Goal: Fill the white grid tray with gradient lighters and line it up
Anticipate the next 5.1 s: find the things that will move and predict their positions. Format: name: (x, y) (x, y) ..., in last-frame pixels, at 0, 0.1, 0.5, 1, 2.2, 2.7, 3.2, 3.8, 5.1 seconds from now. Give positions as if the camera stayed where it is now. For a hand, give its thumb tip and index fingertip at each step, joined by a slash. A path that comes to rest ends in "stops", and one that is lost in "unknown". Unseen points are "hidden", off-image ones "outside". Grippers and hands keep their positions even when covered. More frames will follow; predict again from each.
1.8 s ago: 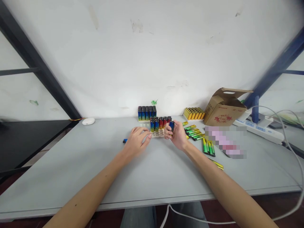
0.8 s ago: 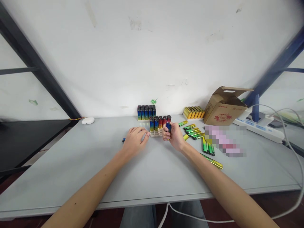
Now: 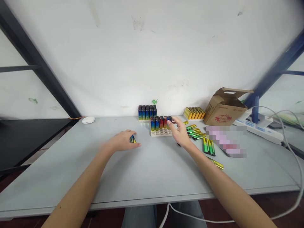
blue gradient lighter: (169, 123) (168, 122) (165, 125) (161, 125) stops
blue gradient lighter: (133, 139) (133, 138) (138, 137) (146, 135) (170, 127) (171, 129) (173, 126) (173, 126) (171, 123)
left hand: (140, 143)/(136, 135) (138, 144)/(134, 134) (141, 142)/(138, 127) (146, 143)/(151, 122) (151, 136)/(147, 116) (151, 137)/(154, 130) (152, 138)/(154, 140) (152, 139)/(153, 141) (151, 142)/(154, 136)
right hand: (168, 121)/(165, 120) (167, 123)/(164, 120) (165, 127)/(164, 121) (166, 126)/(162, 120) (167, 121)/(164, 125) (165, 123)/(161, 126) (173, 119)/(172, 130) (172, 123)/(173, 128) (169, 122)/(165, 120)

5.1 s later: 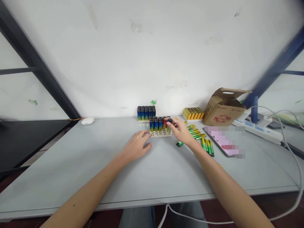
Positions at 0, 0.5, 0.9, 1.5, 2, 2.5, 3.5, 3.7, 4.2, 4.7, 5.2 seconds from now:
blue gradient lighter: (169, 124) (169, 124) (168, 124) (165, 125) stops
green gradient lighter: (185, 123) (185, 123) (185, 123) (185, 123) (185, 123) (181, 125) (182, 120) (200, 111) (191, 120) (179, 125) (179, 122)
right hand: (168, 123)/(164, 121) (166, 126)/(165, 123) (167, 126)/(167, 121) (168, 124)/(168, 120) (175, 121)/(174, 119) (186, 128)/(180, 123) (180, 120)/(180, 118) (193, 110)/(196, 109) (187, 116)/(181, 113) (176, 124)/(169, 122) (174, 120)/(176, 120)

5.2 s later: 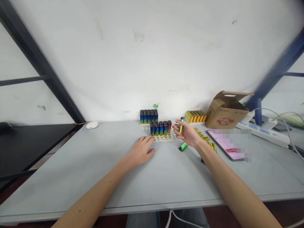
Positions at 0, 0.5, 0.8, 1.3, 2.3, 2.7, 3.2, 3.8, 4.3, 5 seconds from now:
green gradient lighter: (181, 126) (181, 123) (179, 126) (176, 128) (175, 129) (172, 129) stops
green gradient lighter: (183, 146) (183, 146) (183, 146) (183, 146) (183, 146) (183, 146) (183, 146) (183, 146) (180, 141) (174, 126)
right hand: (177, 123)/(179, 124) (178, 118)/(176, 119) (179, 118)/(178, 129) (175, 125)/(176, 132) (173, 123)/(171, 127) (172, 129)/(170, 128) (174, 128)/(172, 124) (178, 130)/(177, 129) (181, 145)/(179, 141) (172, 124)/(170, 130)

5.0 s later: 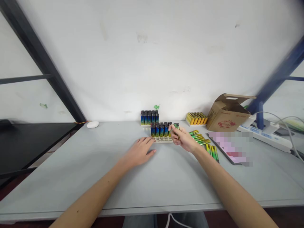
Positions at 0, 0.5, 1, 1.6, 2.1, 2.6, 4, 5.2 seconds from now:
green gradient lighter: (176, 128) (173, 134) (171, 137) (172, 136) (171, 136) (162, 141) (148, 133) (149, 133)
left hand: (155, 150)/(156, 143) (154, 151)/(156, 143) (154, 151)/(156, 144) (154, 151)/(157, 144) (154, 151)/(157, 143) (157, 146)/(158, 143) (150, 137)/(150, 137) (149, 140)/(148, 140)
right hand: (173, 125)/(171, 131) (173, 128)/(175, 137) (170, 131)/(171, 138) (172, 131)/(173, 135) (171, 130)/(168, 136) (163, 136)/(157, 136) (167, 141)/(168, 137) (186, 132)/(188, 130)

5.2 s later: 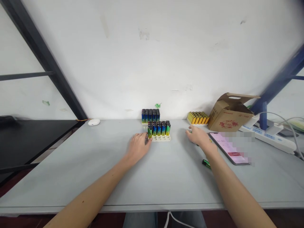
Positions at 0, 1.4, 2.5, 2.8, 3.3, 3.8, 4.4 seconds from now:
green gradient lighter: (190, 130) (180, 125) (180, 131) (179, 130) (177, 131) (177, 130) (166, 131)
right hand: (188, 131)/(189, 129) (179, 122)/(175, 124) (179, 125)/(179, 132) (178, 127)/(179, 132) (176, 127)/(176, 132) (175, 128)/(171, 127) (167, 128)/(163, 128)

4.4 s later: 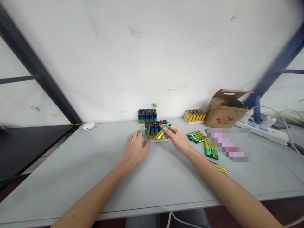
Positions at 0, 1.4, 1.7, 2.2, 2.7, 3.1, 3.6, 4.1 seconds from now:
green gradient lighter: (163, 131) (153, 134) stops
green gradient lighter: (193, 133) (193, 133) (193, 133) (193, 133) (193, 133) (193, 133) (173, 134) (176, 130)
left hand: (147, 140)/(146, 137) (149, 138)/(151, 132) (150, 139)/(153, 134) stops
right hand: (164, 128)/(160, 128) (156, 134)/(154, 130) (157, 134)/(153, 130) (157, 133)/(155, 130) (170, 128)/(167, 126) (179, 133)/(179, 130) (179, 136)/(171, 130) (179, 132)/(175, 129)

